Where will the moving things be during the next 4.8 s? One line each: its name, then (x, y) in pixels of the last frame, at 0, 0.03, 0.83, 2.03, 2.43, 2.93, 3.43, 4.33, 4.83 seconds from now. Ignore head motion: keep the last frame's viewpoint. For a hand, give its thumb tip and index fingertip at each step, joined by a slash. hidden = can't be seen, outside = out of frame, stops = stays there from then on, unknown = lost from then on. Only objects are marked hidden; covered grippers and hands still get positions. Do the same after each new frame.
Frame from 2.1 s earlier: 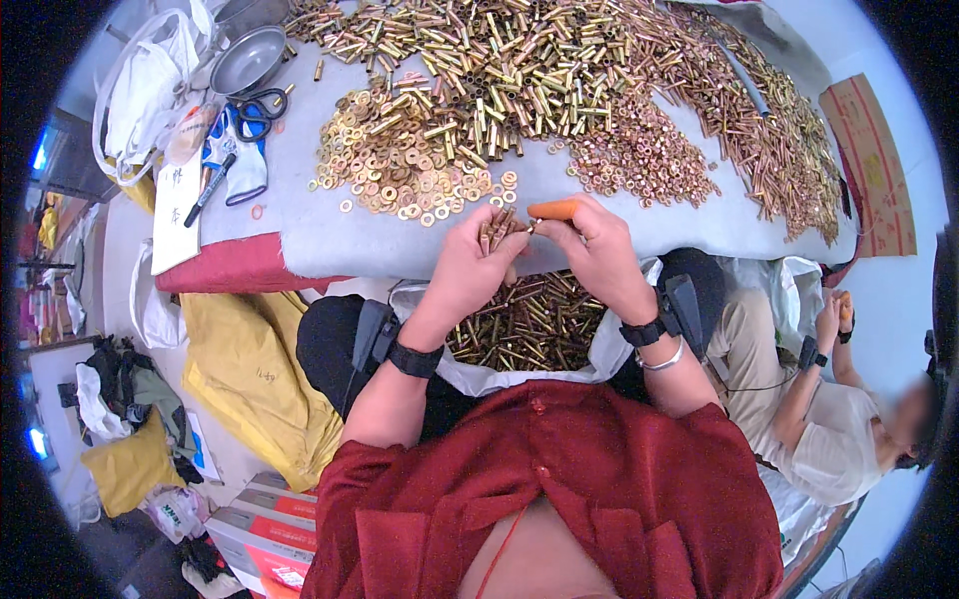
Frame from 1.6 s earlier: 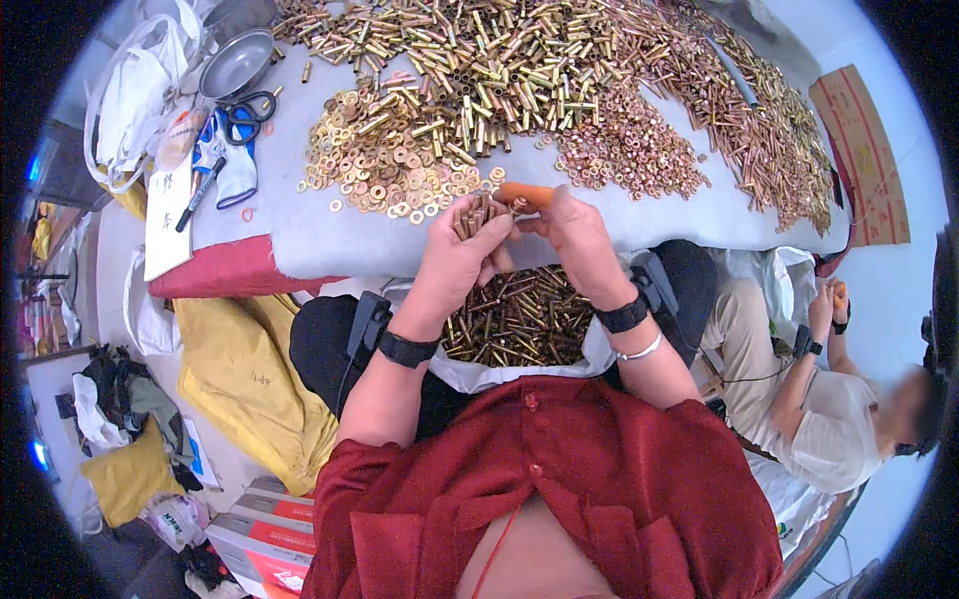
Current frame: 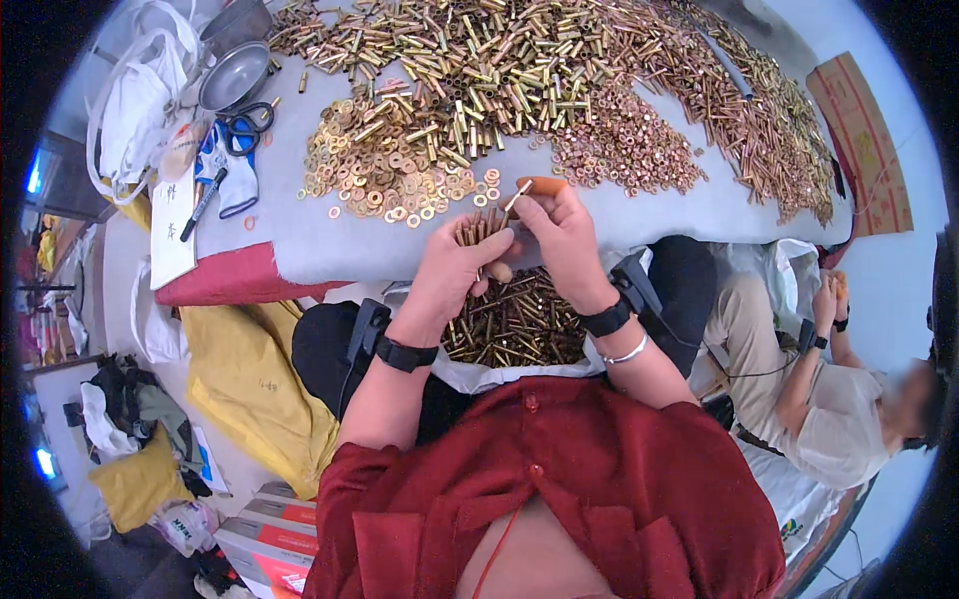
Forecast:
bunch of brass-colored bolts: (477, 229) (476, 229) (454, 220) (460, 223) (473, 229) (461, 218) (491, 243) (472, 234) (458, 227)
brass sleeve anchor: (518, 196) (518, 196) (489, 201) (490, 209) (490, 218) hidden hidden hidden hidden
brass sleeve anchor: hidden hidden hidden hidden hidden hidden hidden (519, 193) (497, 211)
left hand: (506, 230)/(503, 224) (507, 232)/(504, 227) (483, 211)/(484, 209) (491, 218)/(486, 216) (500, 227)/(491, 224) (489, 210)/(489, 207) (519, 246)/(512, 236) (505, 231)/(502, 231) (496, 222)/(497, 223)
right hand: (525, 200)/(524, 182) (523, 203)/(521, 185) (501, 187)/(504, 182) (507, 207)/(497, 194) (512, 209)/(518, 205) (594, 177)/(511, 179) (502, 149)/(515, 134) (520, 204)/(521, 171) (502, 210)/(496, 191)

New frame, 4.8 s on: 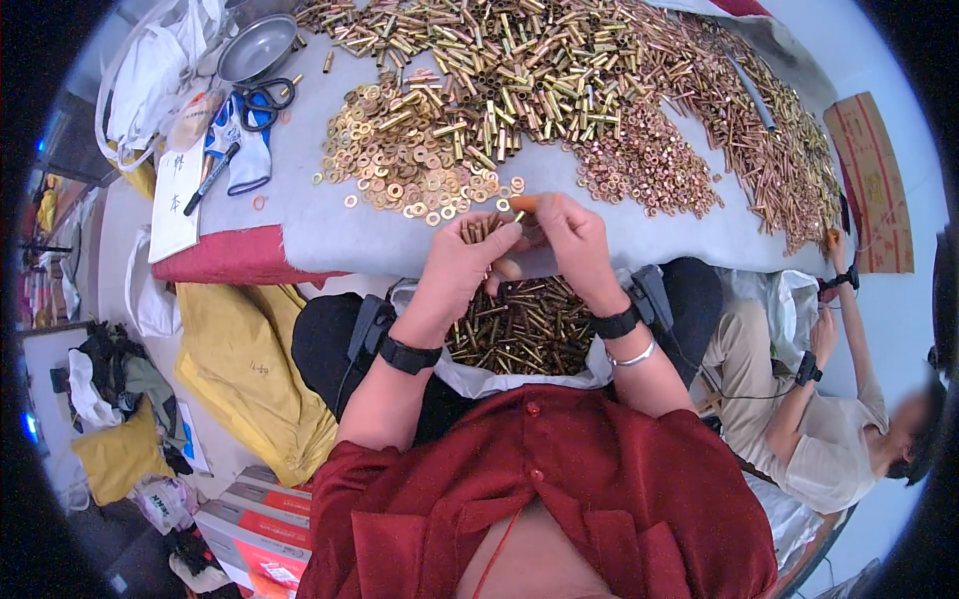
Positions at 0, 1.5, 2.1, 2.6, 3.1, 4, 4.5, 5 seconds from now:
bunch of brass-colored bolts: (478, 229) (473, 221) (467, 219) (487, 228) (495, 232) (470, 222) (499, 250) (477, 232)
brass sleeve anchor: (518, 217) (503, 208) (503, 207) (520, 218) (531, 229) (499, 200) hidden hidden
left hand: (518, 228)/(517, 229) (502, 215)/(499, 213) (496, 210)/(497, 210) (520, 227)/(520, 220) (528, 235)/(532, 229) (502, 214)/(508, 212) (534, 249)/(536, 247) (510, 224)/(513, 221)
right hand: (524, 216)/(518, 196) (558, 187)/(561, 170) (539, 171)/(535, 157) (537, 217)/(528, 200) (549, 227)/(538, 214) (580, 191)/(514, 209) (501, 156)/(515, 134) (546, 212)/(537, 193)

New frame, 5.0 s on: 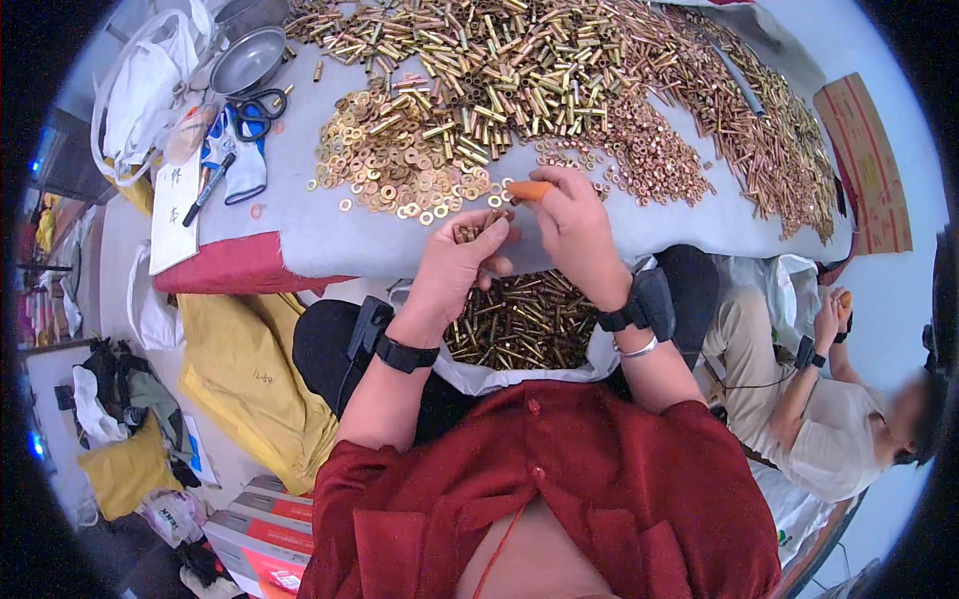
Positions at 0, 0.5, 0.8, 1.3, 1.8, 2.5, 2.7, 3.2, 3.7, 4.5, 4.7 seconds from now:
bunch of brass-colored bolts: (470, 231) (475, 236) (465, 229) (461, 222) (456, 222) (455, 222) (457, 222) (461, 224) (470, 231) (490, 237) (495, 237)
brass sleeve anchor: hidden (521, 220) (513, 215) (501, 206) (493, 204) (487, 203) (490, 203) (496, 204) (510, 219) (522, 224) (520, 223)
left hand: (502, 221)/(505, 218) (510, 229)/(513, 230) (502, 222)/(508, 223) (492, 212)/(496, 214) (493, 213)/(497, 214) (486, 210)/(487, 208) (489, 211)/(489, 210) (491, 212)/(491, 209) (503, 224)/(501, 222) (519, 232)/(513, 234) (523, 233)/(517, 232)
right hand: (537, 208)/(527, 189) (546, 220)/(529, 205) (530, 224)/(517, 212) (516, 190)/(523, 185) (529, 197)/(532, 180) (531, 153)/(537, 154) (522, 167)/(526, 162) (533, 182)/(525, 165) (529, 211)/(522, 199) (541, 225)/(536, 209) (543, 226)/(537, 212)

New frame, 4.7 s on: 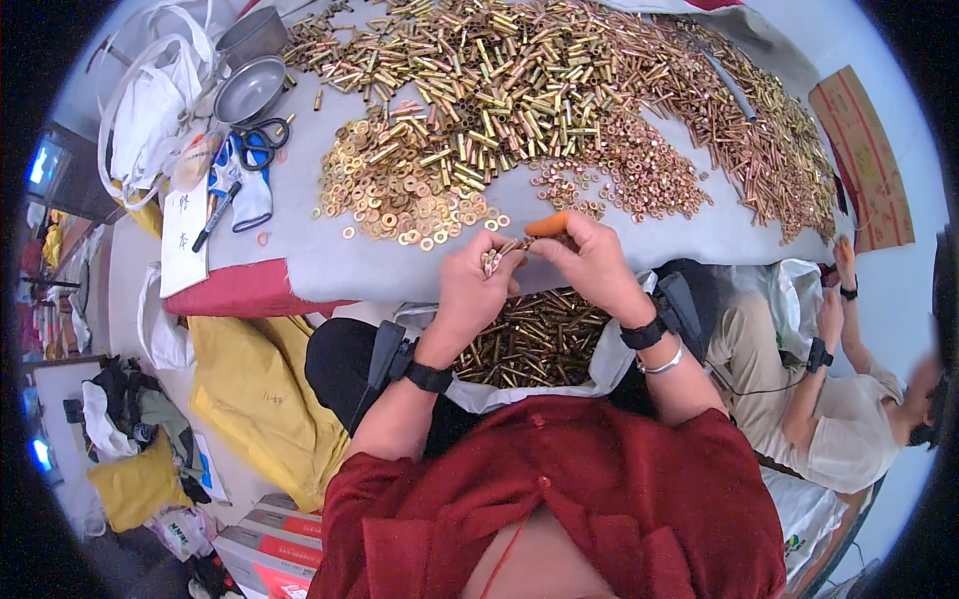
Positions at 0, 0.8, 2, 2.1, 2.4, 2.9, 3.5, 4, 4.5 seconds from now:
bunch of brass-colored bolts: (493, 259) (495, 263) (458, 244) (452, 244) (447, 245) (474, 259) (430, 238) (446, 245) (469, 250)
brass sleeve anchor: (517, 244) (517, 250) (497, 226) (492, 222) (487, 222) hidden hidden hidden hidden
left hand: (520, 254)/(515, 254) (521, 256)/(517, 257) (496, 237)/(498, 237) (492, 235)/(494, 235) (483, 232)/(486, 230) (510, 255)/(512, 255) (461, 219)/(464, 218) (480, 230)/(481, 227) (504, 242)/(504, 238)
right hand: (539, 247)/(533, 232) (535, 248)/(545, 240) (561, 222)/(517, 218) (574, 217)/(521, 216) (589, 210)/(531, 226) (547, 194)/(546, 180) (483, 186)/(478, 171) (542, 200)/(538, 179) (523, 236)/(508, 218)

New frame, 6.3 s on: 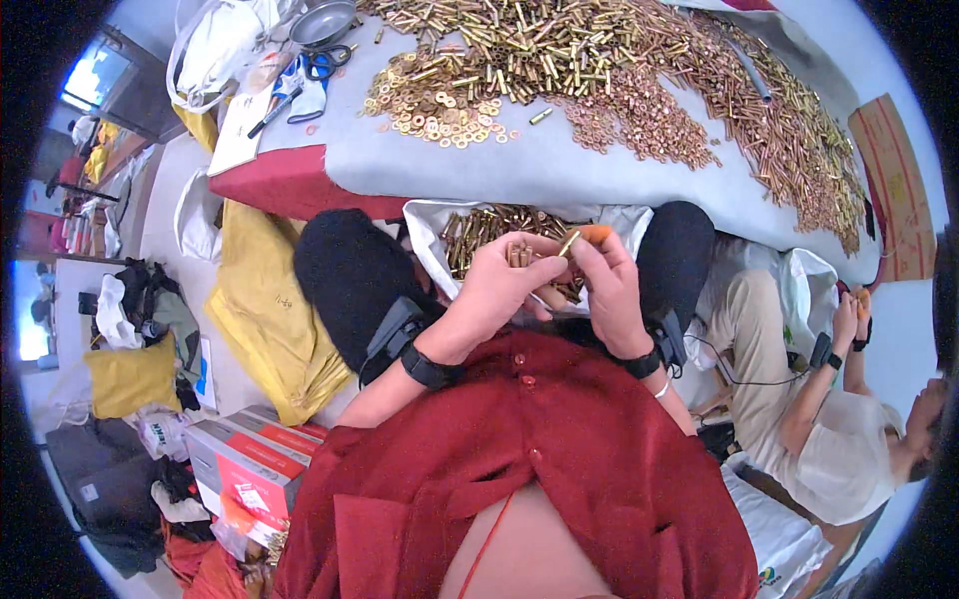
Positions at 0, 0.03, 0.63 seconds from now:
brass sleeve anchor: (568, 244) (563, 245) (548, 237)
left hand: (561, 259)/(559, 256) (558, 256)/(557, 252) (546, 246)/(545, 246)

